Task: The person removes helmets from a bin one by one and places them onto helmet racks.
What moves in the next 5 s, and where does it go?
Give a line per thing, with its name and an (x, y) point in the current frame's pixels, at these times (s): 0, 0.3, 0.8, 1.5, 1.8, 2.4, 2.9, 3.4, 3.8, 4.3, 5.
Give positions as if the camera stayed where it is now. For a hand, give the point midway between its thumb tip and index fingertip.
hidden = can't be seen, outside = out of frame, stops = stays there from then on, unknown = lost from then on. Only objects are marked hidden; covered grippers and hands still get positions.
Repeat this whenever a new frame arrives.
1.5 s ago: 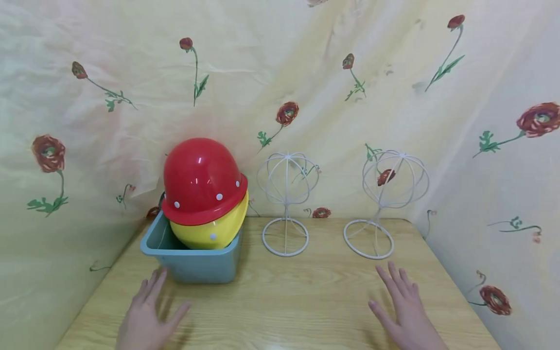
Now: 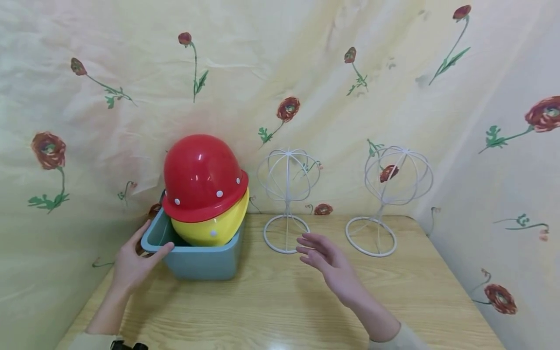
right hand: (313, 243) (300, 241) (270, 243) (236, 236) (226, 230) (217, 225) (212, 219) (211, 220) (208, 222) (205, 216) (212, 198)

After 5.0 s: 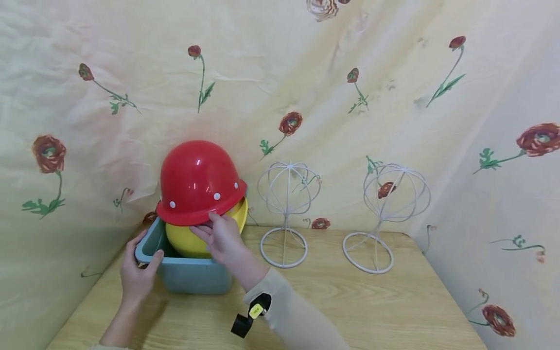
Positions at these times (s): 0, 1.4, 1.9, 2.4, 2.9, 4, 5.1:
red hard hat: (200, 184) (199, 181) (199, 178) (198, 174) (198, 170) (234, 136) (300, 117)
right hand: (212, 206) (218, 199) (219, 197) (222, 199) (226, 200) (265, 179) (328, 164)

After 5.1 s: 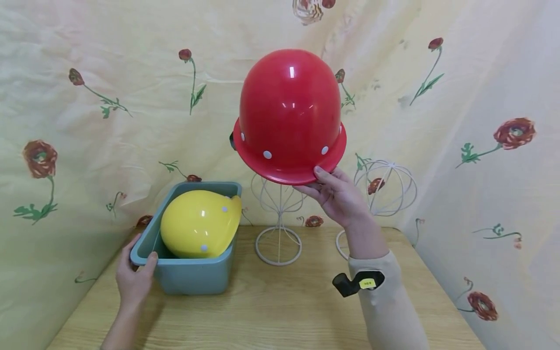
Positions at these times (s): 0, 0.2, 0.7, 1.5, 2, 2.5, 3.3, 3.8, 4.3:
red hard hat: (291, 117) (299, 116) (322, 113) (359, 115) (382, 120) (400, 124) (408, 139) (406, 146) (408, 149)
right hand: (318, 161) (326, 160) (348, 156) (381, 157) (401, 162) (417, 166) (430, 173) (430, 178) (431, 182)

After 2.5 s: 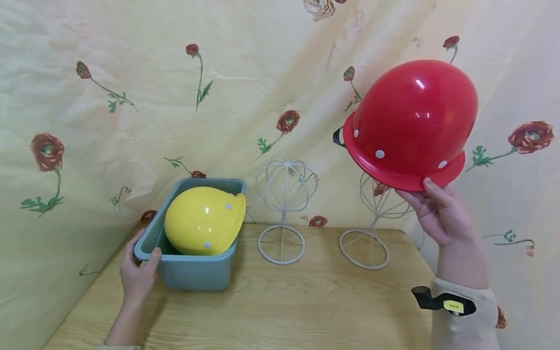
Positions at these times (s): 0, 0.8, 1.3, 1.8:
red hard hat: (412, 125) (420, 140) (416, 148) (419, 151)
right hand: (428, 169) (442, 177) (441, 182) (442, 185)

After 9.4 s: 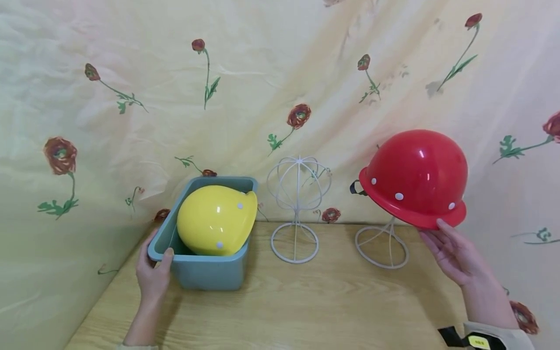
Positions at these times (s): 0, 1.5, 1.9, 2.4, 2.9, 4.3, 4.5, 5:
right hand: (441, 218) (344, 249) (331, 252) (322, 257) (313, 257) (280, 240) (275, 238) (262, 227)

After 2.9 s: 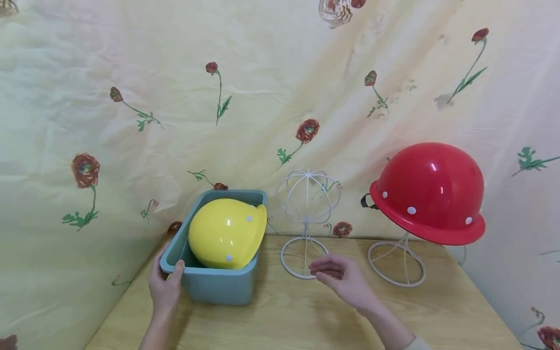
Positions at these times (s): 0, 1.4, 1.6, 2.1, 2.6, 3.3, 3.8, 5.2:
yellow hard hat: (227, 233) (227, 233) (227, 233) (227, 233) (226, 232) (224, 233) (223, 233) (231, 199)
right hand: (323, 271) (289, 253) (284, 251) (272, 239) (260, 238) (251, 240) (250, 238) (267, 218)

